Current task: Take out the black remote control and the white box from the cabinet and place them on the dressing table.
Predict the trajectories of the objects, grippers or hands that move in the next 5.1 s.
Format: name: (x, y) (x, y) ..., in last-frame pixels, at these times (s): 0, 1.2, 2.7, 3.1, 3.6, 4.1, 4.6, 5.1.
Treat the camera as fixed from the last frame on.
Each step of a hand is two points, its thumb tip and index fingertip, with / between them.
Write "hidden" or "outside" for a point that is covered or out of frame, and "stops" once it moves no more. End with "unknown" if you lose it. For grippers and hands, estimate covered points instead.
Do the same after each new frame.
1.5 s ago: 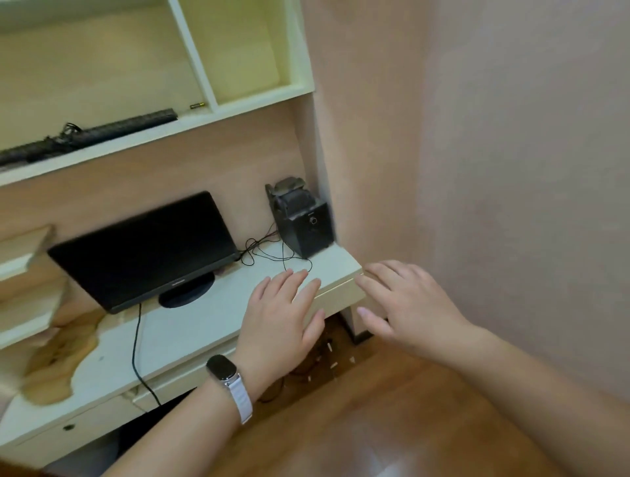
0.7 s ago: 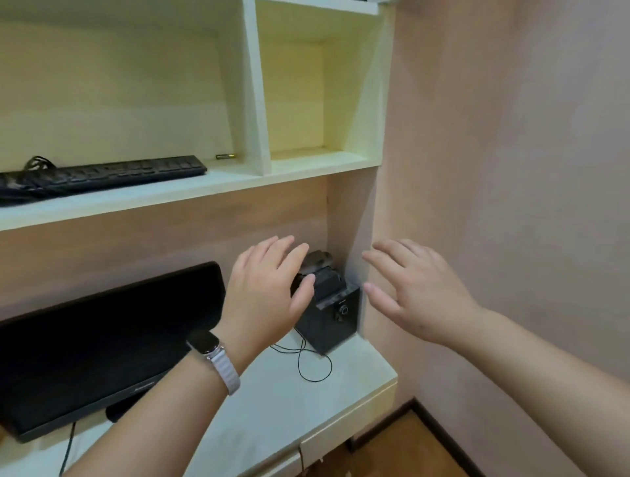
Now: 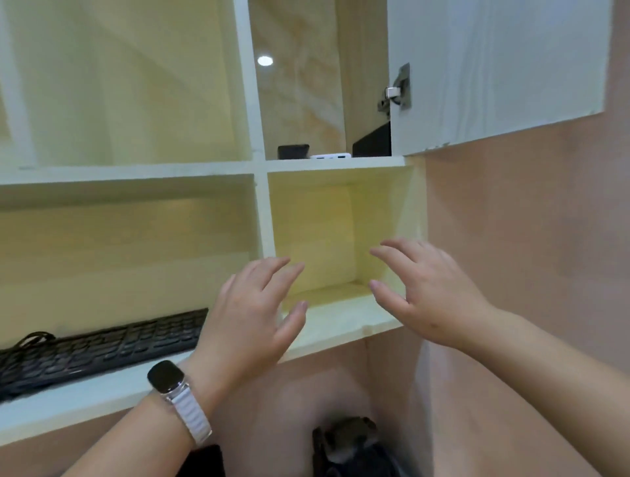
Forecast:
glossy curved black remote control: (292, 151) (313, 151) (354, 240) (349, 328) outside outside hidden hidden
flat white box: (331, 156) (347, 150) (452, 249) (433, 353) outside hidden hidden hidden
left hand: (302, 302)/(297, 270) (339, 157)/(317, 153) (349, 269)/(358, 262) (346, 358)/(350, 353) outside outside unknown
right hand: (373, 283)/(372, 257) (335, 159)/(333, 151) (443, 264)/(457, 255) (428, 355)/(433, 340) outside unknown

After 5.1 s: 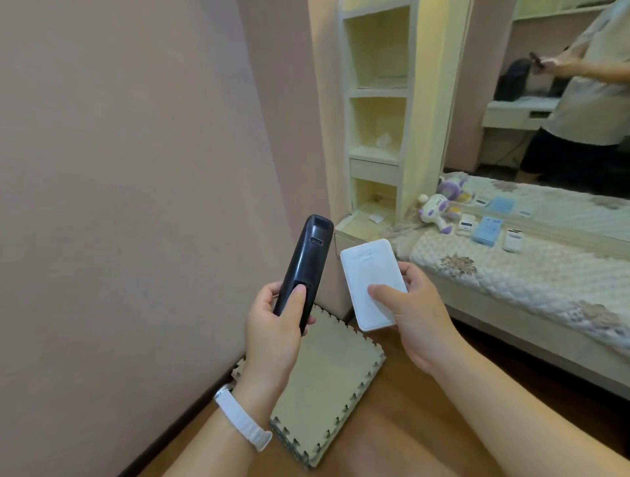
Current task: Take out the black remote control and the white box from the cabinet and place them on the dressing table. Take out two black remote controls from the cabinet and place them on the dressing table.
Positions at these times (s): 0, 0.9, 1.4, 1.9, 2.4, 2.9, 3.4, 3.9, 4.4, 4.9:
glossy curved black remote control: (303, 274) (438, 216) (525, 217) (569, 210) (551, 232) (543, 250) (544, 253) (549, 244) stops
flat white box: (375, 284) (504, 251) (592, 258) outside (622, 260) (588, 276) (572, 282) (569, 269) (574, 260) (574, 260)
left hand: (300, 288)/(300, 286) (425, 208)/(427, 212) (523, 206)/(526, 208) (581, 200)/(582, 202) (559, 221)/(559, 223) (549, 238)/(544, 238) (551, 247)/(552, 243) (557, 235)/(551, 231) (544, 226)/(524, 223) (489, 235)/(466, 232)
right hand: (370, 289)/(378, 270) (485, 224)/(499, 216) (592, 228)/(611, 221) outside outside (592, 246)/(601, 246) (581, 252)/(585, 254) (593, 236)/(593, 240) (571, 217)/(560, 221) (509, 226)/(494, 223)

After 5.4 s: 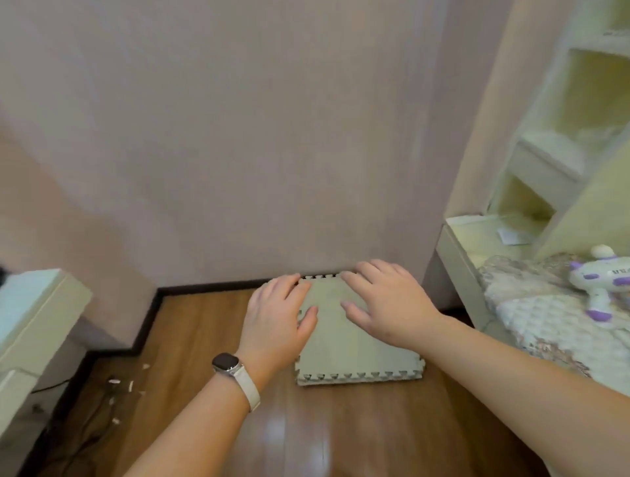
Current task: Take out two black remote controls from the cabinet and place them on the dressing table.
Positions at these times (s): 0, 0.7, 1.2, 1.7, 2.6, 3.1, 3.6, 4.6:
left hand: (312, 308)/(306, 288) (72, 320)/(60, 300) (28, 240)/(12, 232) outside outside outside outside outside
right hand: (346, 302)/(349, 280) (103, 284)/(110, 266) (56, 201)/(56, 193) outside outside outside outside outside

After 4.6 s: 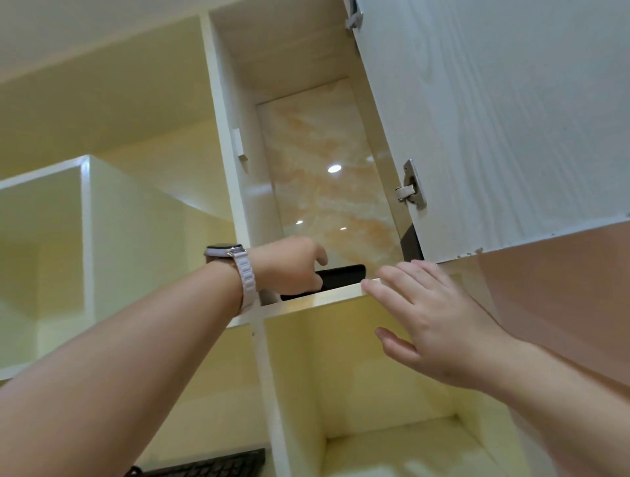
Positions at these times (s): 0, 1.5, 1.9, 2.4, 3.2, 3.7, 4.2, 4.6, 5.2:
slim black remote control: (324, 280) (226, 330) (202, 361) (205, 379) outside outside outside hidden hidden
wide flat black remote-like device: (411, 246) (410, 253) (406, 251) (357, 222) outside outside hidden hidden hidden
left hand: (315, 276)/(324, 259) (242, 350)/(254, 356) (223, 380)/(230, 386) (223, 405)/(237, 402) outside outside outside unknown
right hand: (379, 329)/(371, 288) (371, 260)/(378, 238) (396, 257)/(401, 257) (356, 243)/(364, 230) outside outside unknown

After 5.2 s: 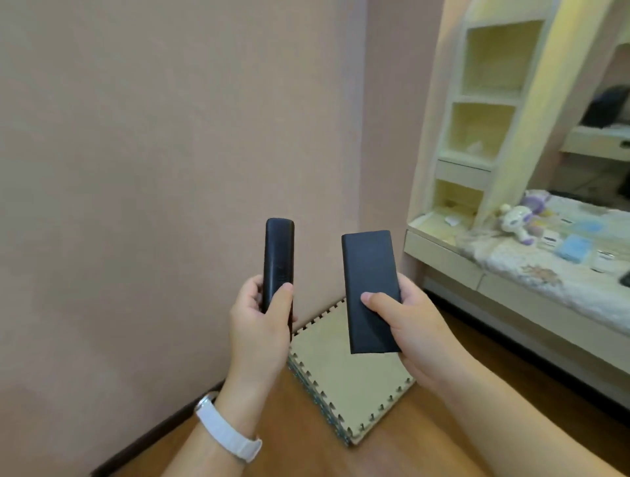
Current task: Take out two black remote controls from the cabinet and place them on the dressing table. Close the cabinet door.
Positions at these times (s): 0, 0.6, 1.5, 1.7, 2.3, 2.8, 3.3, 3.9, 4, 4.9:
slim black remote control: (279, 278) (492, 251) (518, 219) (531, 222) (550, 228) (529, 243) (524, 253) (530, 247) stops
wide flat black remote-like device: (372, 291) (555, 316) (598, 297) (590, 291) (567, 291) (547, 300) (537, 307) (534, 296) stops
left hand: (287, 284)/(287, 282) (494, 258)/(499, 254) (520, 221)/(523, 220) (533, 224)/(535, 225) (553, 232)/(550, 235) (531, 245)/(531, 247) (528, 255)/(525, 255) (525, 242)/(516, 241) (527, 238)/(517, 236) (494, 224)/(478, 218)
right hand: (362, 290)/(362, 275) (573, 286)/(574, 275) (587, 242)/(589, 239) (595, 240)/(599, 238) (594, 247)/(596, 246) (563, 254)/(565, 254) (549, 259)/(552, 260) (562, 249)/(562, 253) (560, 244)/(559, 247) (513, 212)/(494, 208)

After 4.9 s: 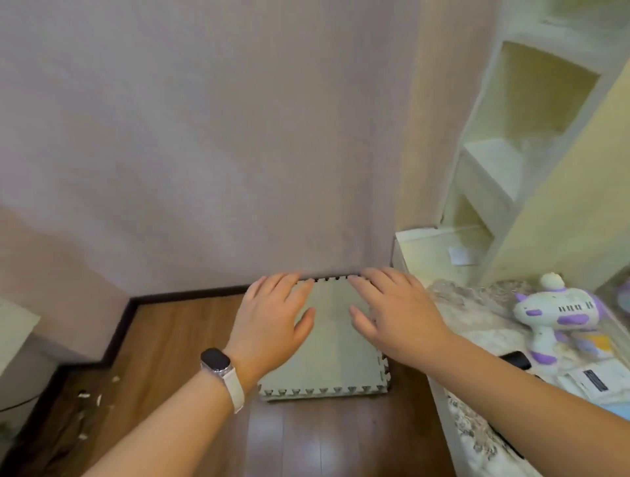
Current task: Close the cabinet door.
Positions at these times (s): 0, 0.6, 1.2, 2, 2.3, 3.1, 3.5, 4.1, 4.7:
left hand: (308, 309)/(306, 285) outside outside outside outside outside outside outside outside
right hand: (354, 309)/(356, 283) (4, 346)/(29, 312) outside outside outside outside outside outside outside

